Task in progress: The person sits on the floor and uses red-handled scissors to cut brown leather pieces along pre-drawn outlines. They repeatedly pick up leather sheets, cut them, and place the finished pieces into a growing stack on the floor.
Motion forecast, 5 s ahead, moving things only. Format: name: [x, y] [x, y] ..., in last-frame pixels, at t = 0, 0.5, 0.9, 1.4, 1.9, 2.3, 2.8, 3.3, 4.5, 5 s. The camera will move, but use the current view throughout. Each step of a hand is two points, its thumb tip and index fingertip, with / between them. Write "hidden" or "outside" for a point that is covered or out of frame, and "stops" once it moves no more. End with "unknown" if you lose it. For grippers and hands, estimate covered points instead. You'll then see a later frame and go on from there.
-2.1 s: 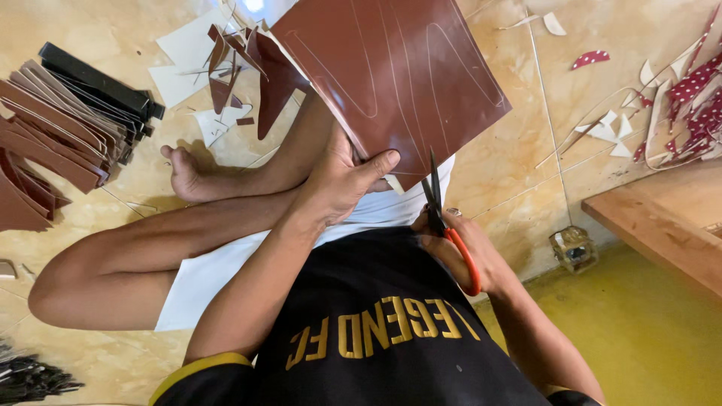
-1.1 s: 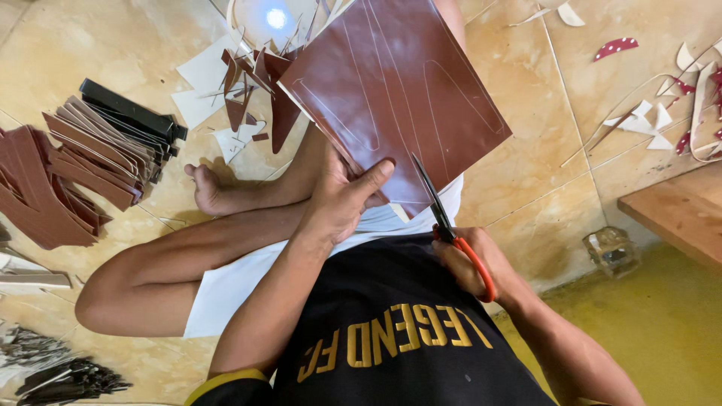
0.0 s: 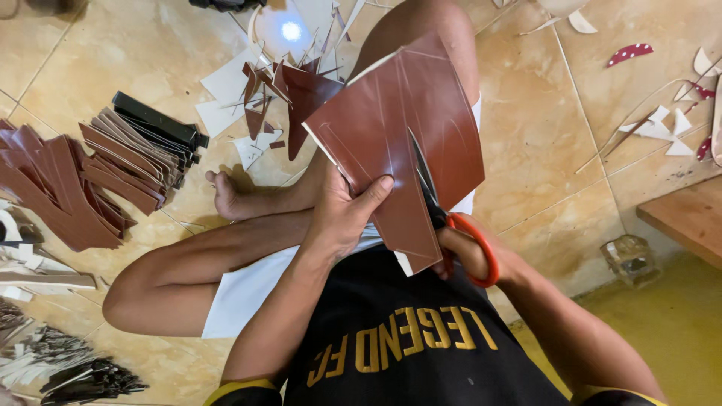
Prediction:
red-handled scissors: [438, 217] [436, 216] [430, 189] [432, 183] [456, 137] [366, 152] [333, 198] [352, 196] [351, 204] [351, 203]
brown leather piece: [395, 147] [398, 155] [391, 179] [388, 189] [314, 227] [190, 162] [123, 112] [113, 126] [131, 138] [120, 149]
brown leather piece: hidden hidden hidden [459, 141] [435, 142] stops
left hand: [389, 181]/[375, 148] [390, 184]/[370, 147] [388, 182]/[374, 147] [384, 188]/[376, 150] [300, 223]/[324, 175] [269, 207]/[183, 199] [231, 168]/[193, 143] [216, 187]/[151, 148] [223, 215]/[96, 146] [191, 202]/[76, 133]
right hand: [436, 236]/[439, 261] [418, 227]/[417, 244] [411, 200]/[407, 212] [420, 193]/[420, 208] [425, 177]/[416, 190] [314, 185]/[319, 178] [303, 216]/[319, 197] [325, 205]/[344, 225] [322, 221]/[351, 223] [334, 224]/[354, 231]

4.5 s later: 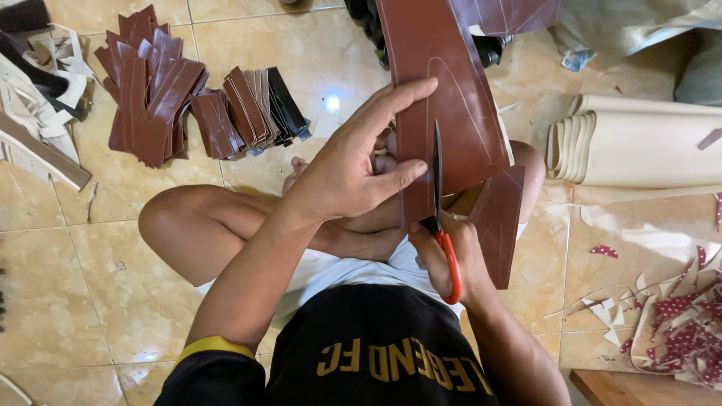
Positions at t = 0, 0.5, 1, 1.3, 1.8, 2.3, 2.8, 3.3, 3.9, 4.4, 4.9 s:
red-handled scissors: [438, 226] [432, 226] [443, 211] [437, 216] [454, 215] [440, 263] [452, 271] [459, 285] [435, 184] [429, 192] [446, 245]
brown leather piece: [440, 96] [424, 96] [430, 104] [421, 126] [435, 153] [400, 244] [447, 187] [431, 172] [428, 203] [434, 227] [353, 239]
left hand: [417, 171]/[428, 86] [417, 150]/[415, 72] [432, 166]/[424, 84] [413, 135]/[418, 85] [375, 166]/[357, 119] [387, 239]/[437, 158] [406, 228]/[421, 146] [404, 213]/[397, 138] [413, 197]/[404, 131] [414, 192]/[411, 136] [363, 193]/[379, 149]
right hand: [412, 224]/[420, 240] [412, 233]/[417, 248] [417, 222]/[420, 215] [415, 230]/[422, 232] [454, 233]/[431, 225] [447, 292]/[448, 302] [439, 299]/[425, 294] [417, 273]/[410, 267] [416, 185]/[407, 163] [412, 206]/[402, 184] [424, 250]/[427, 244]

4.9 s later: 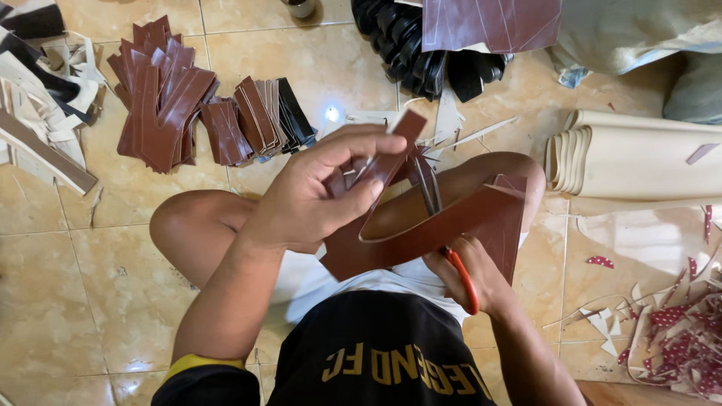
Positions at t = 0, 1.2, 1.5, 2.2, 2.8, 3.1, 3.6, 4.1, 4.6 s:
red-handled scissors: [448, 250] [441, 260] [454, 246] [419, 243] [424, 238] [425, 235] [430, 227] [424, 247] [436, 236]
brown leather piece: [367, 242] [388, 266] [363, 202] [350, 96] [351, 92] [360, 97] [368, 101] [361, 128] [383, 153]
left hand: [376, 197]/[394, 154] [374, 245]/[408, 224] [349, 161]/[333, 111] [395, 180]/[385, 130] [396, 177]/[386, 128] [399, 175]/[391, 142] [407, 185]/[401, 150] [372, 155]/[359, 114] [399, 186]/[395, 146]
right hand: [426, 255]/[428, 249] [432, 277]/[424, 265] [442, 253]/[448, 268] [405, 258]/[405, 244] [407, 245]/[412, 255] [406, 239]/[413, 249] [407, 223]/[409, 232] [403, 247]/[407, 269] [402, 226]/[406, 227]

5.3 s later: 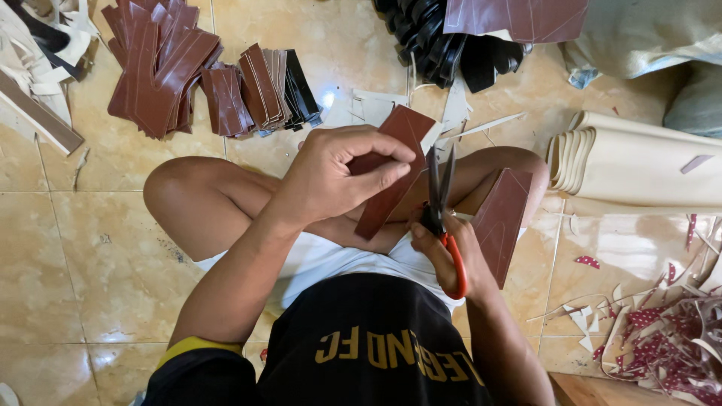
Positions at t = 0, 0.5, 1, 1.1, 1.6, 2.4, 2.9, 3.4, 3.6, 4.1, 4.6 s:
red-handled scissors: [438, 220] [434, 229] [441, 245] [425, 244] [427, 235] [437, 245] [439, 252] [438, 249] [430, 246] [549, 256] [488, 248]
brown leather piece: [397, 158] [399, 192] [384, 126] [382, 121] [386, 133] [395, 146] [397, 157] [191, 58] [114, 58] [164, 83] [164, 83]
brown leather piece: [500, 223] [500, 223] [500, 223] [500, 223] [500, 223] [500, 223] [500, 223] [500, 223] [500, 223] [500, 223] [455, 218]
left hand: [403, 174]/[409, 157] [412, 204]/[418, 190] [385, 154]/[366, 83] [393, 153]/[386, 110] [398, 162]/[394, 126] [389, 174]/[404, 129] [388, 185]/[410, 139] [192, 81]/[171, 55] [107, 71]/[75, 59] [460, 248]/[458, 215] [470, 206]/[475, 169]
right hand: [415, 226]/[417, 234] [416, 235]/[420, 238] [424, 251]/[426, 258] [411, 252]/[416, 250] [409, 239]/[415, 242] [421, 256]/[439, 267] [425, 265]/[434, 274] [422, 258]/[429, 273] [415, 250]/[421, 263] [526, 251]/[536, 253] [460, 257]/[456, 250]

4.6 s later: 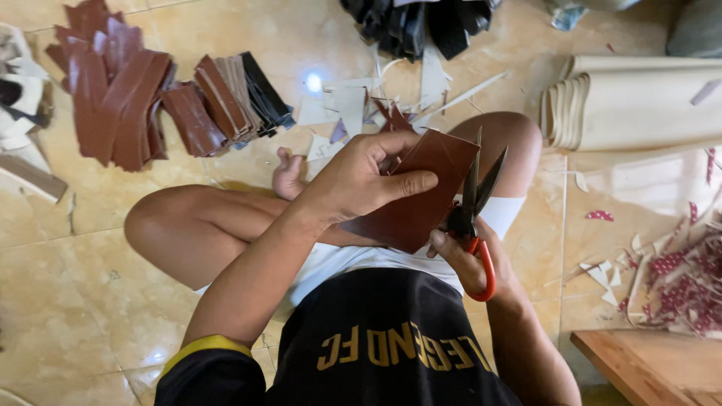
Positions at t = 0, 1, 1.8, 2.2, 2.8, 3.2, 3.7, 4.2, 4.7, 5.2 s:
red-handled scissors: [467, 220] [434, 215] [401, 221] [403, 217] [413, 206] [415, 199] [417, 180] [424, 178] [469, 178] [453, 177]
brown leather piece: [420, 197] [365, 208] [294, 113] [305, 123] [322, 99] [317, 101] [349, 136] [367, 163] [356, 220] [406, 124]
left hand: [430, 183]/[435, 141] [386, 186]/[380, 173] [357, 186]/[358, 150] [362, 188]/[362, 156] [368, 173]/[373, 144] [358, 168]/[361, 138] [367, 173]/[369, 158] [369, 174]/[375, 156] [357, 209]/[359, 153] [388, 165]/[371, 112]
right hand: [438, 235]/[435, 227] [420, 227]/[433, 247] [379, 233]/[382, 215] [385, 228]/[387, 224] [386, 217]/[388, 195] [390, 217]/[396, 230] [388, 197]/[393, 183] [397, 186]/[399, 187] [450, 189]/[429, 205] [398, 186]/[396, 177]

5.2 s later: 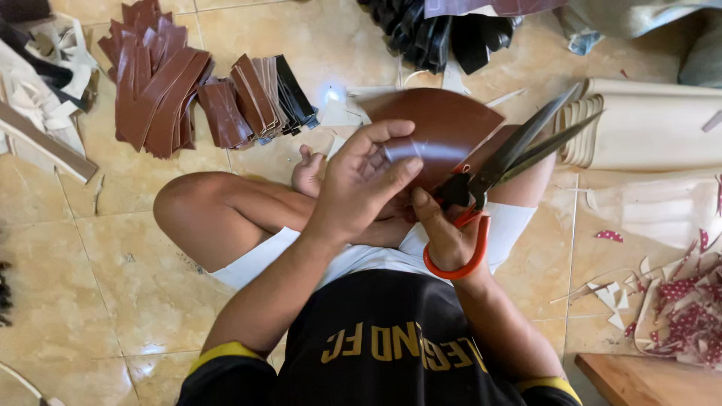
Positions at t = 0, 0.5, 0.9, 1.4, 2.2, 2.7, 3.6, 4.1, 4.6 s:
red-handled scissors: [474, 189] [422, 221] [421, 220] [424, 215] [422, 214] [408, 226] [427, 217] [419, 249] [448, 258]
brown leather piece: [434, 135] [407, 83] [398, 81] [407, 95] [386, 101] [371, 102] [398, 164] [390, 210] [419, 166]
left hand: [414, 172]/[402, 123] [393, 173]/[391, 83] [393, 174]/[380, 84] [399, 180]/[395, 91] [390, 171]/[384, 83] [364, 134]/[360, 56] [356, 181]/[338, 101] [367, 207]/[403, 143] [393, 202]/[382, 128]
right hand: [420, 194]/[419, 186] [399, 228]/[404, 217] [400, 220]/[409, 241] [407, 225]/[409, 225] [401, 224]/[400, 221] [390, 240]/[391, 254] [435, 228]/[412, 232] [416, 269]/[424, 276] [416, 285]/[423, 293]

